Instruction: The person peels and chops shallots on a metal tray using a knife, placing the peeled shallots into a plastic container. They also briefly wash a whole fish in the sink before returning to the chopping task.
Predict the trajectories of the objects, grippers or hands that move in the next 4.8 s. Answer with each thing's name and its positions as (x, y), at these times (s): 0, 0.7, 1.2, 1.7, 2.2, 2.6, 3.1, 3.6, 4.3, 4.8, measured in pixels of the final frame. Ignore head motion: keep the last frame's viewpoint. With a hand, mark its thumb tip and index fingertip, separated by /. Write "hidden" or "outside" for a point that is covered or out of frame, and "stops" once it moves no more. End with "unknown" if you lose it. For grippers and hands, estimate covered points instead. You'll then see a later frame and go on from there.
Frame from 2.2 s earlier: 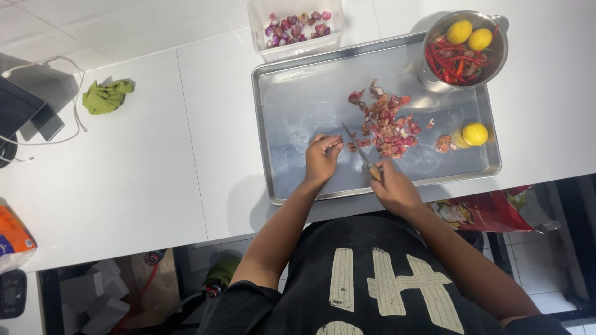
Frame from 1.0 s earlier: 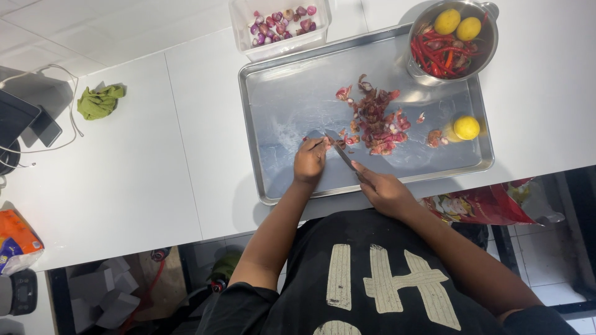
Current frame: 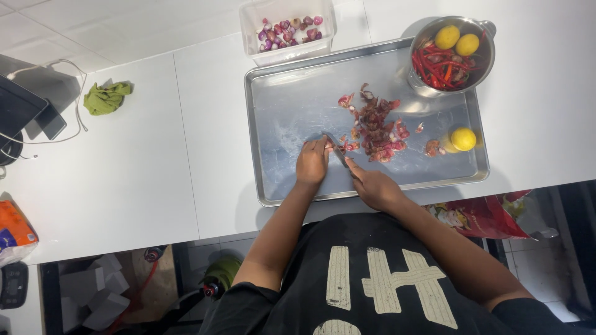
wooden-handled kitchen knife: (343, 158) (340, 154) (340, 154) (349, 152) (416, 145) (441, 138) (420, 149) (424, 158) (423, 157) (471, 146)
small purple shallot: (329, 145) (327, 147) (325, 153) (306, 126) (278, 16) (287, 15) (285, 20) (293, 18) (283, 10) hidden
left hand: (330, 148)/(324, 137) (330, 151)/(327, 142) (328, 158)/(326, 152) (307, 130)/(303, 121) (280, 19)/(273, 7) (294, 19)/(289, 11) (288, 17)/(283, 14) (290, 11)/(291, 17) (289, 18)/(294, 16) (377, 91)/(390, 88)
right hand: (357, 181)/(345, 159) (357, 181)/(345, 158) (360, 181)/(346, 157) (364, 174)/(356, 152) (425, 179)/(424, 153) (449, 172)/(448, 145) (426, 183)/(424, 155) (426, 195)/(429, 166) (426, 196)/(430, 166) (465, 182)/(474, 153)

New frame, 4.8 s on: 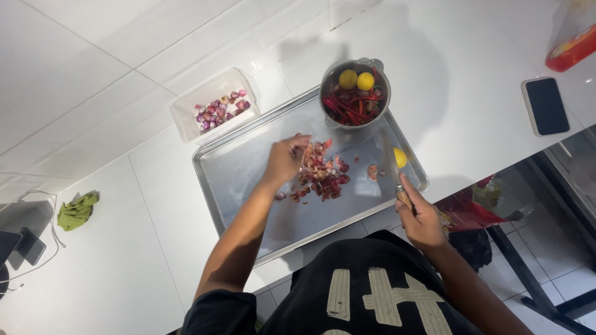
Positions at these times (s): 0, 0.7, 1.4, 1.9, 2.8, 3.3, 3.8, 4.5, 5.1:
wooden-handled kitchen knife: (395, 172) (458, 141) (445, 140) (297, 195) (285, 179) (281, 213) (279, 212) (274, 205) (264, 178)
small purple shallot: hidden hidden hidden (191, 222) (259, 204) (263, 197) (263, 198) (261, 198) (251, 216)
left hand: (302, 147)/(311, 142) (336, 103)/(343, 103) (343, 98)/(346, 93) (189, 225)/(185, 222) (261, 205)/(260, 200) (265, 199)/(265, 195) (264, 199)/(264, 197) (263, 197)/(260, 194) (257, 217)/(252, 207)
right hand: (402, 206)/(400, 178) (459, 175)/(465, 150) (452, 175)/(454, 148) (316, 209)/(313, 205) (299, 195)/(300, 188) (296, 231)/(286, 212) (298, 228)/(284, 211) (293, 222)/(281, 205) (249, 231)/(265, 214)

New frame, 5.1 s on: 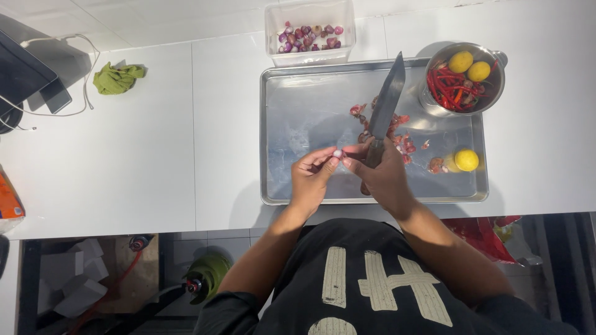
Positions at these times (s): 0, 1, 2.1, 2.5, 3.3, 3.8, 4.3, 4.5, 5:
wooden-handled kitchen knife: (383, 119) (444, 122) (449, 101) (442, 96) (473, 93) (505, 88) (435, 112) (480, 116) outside
small purple shallot: (338, 154) (351, 157) (351, 162) (352, 161) (350, 151) (346, 149) (313, 94) (310, 42) hidden
left hand: (339, 158)/(335, 146) (350, 161)/(348, 148) (360, 171)/(344, 146) (361, 168)/(349, 147) (350, 159)/(348, 139) (347, 156)/(338, 135) (316, 98)/(308, 81) (311, 43)/(310, 24) (455, 83)/(456, 74)
right hand: (341, 165)/(359, 157) (361, 159)/(381, 156) (365, 153)/(381, 154) (362, 157)/(379, 154) (373, 146)/(388, 148) (385, 140)/(399, 143) (394, 144)/(402, 150) (412, 156)/(421, 165) (553, 190)/(558, 199)

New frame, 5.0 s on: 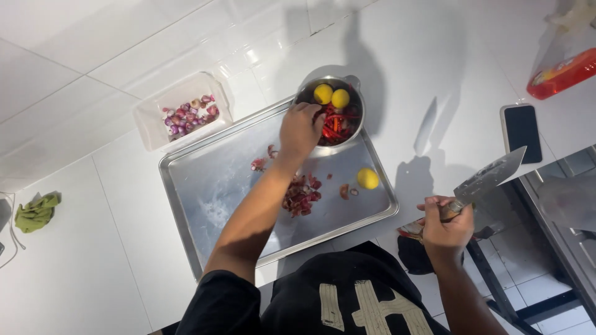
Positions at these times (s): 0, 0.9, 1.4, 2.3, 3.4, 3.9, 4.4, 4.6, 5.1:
wooden-handled kitchen knife: (476, 186) (319, 198) (266, 221) (252, 229) (276, 223) stops
small purple shallot: hidden (224, 195) (240, 215) (240, 215) (223, 243) (217, 255) (217, 250) (214, 262) (219, 263)
left hand: (323, 116)/(321, 108) (223, 194)/(224, 189) (243, 215)/(241, 211) (243, 215)/(245, 212) (231, 244)/(219, 238) (211, 263)/(206, 255) (217, 258)/(210, 242) (223, 262)/(216, 246) (217, 261)/(223, 246)
right hand: (431, 199)/(437, 206) (333, 226)/(342, 212) (286, 239)/(281, 220) (275, 246)/(260, 228) (241, 242)/(244, 223) (229, 244)/(231, 242) (233, 241)/(234, 226) (212, 270)/(202, 263) (220, 275)/(219, 274)

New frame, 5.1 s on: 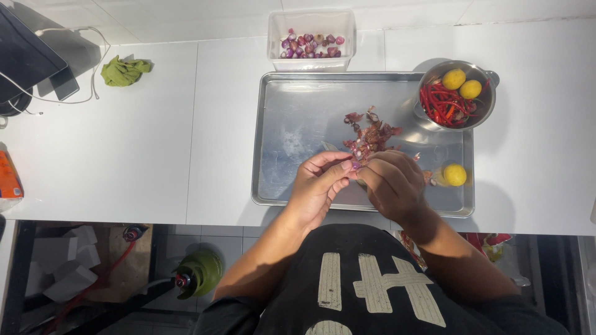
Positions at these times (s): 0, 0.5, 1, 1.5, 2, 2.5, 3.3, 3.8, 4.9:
small purple shallot: (355, 165) (358, 161) (420, 196) outside outside outside outside hidden hidden
left hand: (350, 164)/(351, 156) (355, 164)/(352, 150) (423, 205)/(417, 186) outside/(489, 329) outside outside outside outside outside
right hand: (366, 171)/(359, 172) (372, 162)/(374, 158) (431, 195)/(427, 196) outside outside outside outside outside outside

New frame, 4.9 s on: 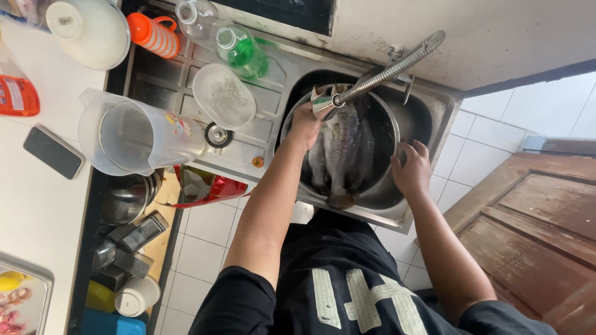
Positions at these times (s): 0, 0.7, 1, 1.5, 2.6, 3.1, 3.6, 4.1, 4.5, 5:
metal tap lever: (408, 90) (408, 90) (400, 74) (411, 77) hidden hidden hidden hidden hidden hidden
left hand: (332, 107)/(331, 101) (316, 141)/(315, 149) (321, 162)/(316, 163) (336, 153)/(337, 150) outside outside outside outside outside outside
right hand: (394, 159)/(401, 145) (400, 138)/(411, 114) (390, 93)/(407, 66) (390, 114)/(408, 95) (159, 293)/(164, 277) outside outside outside outside outside

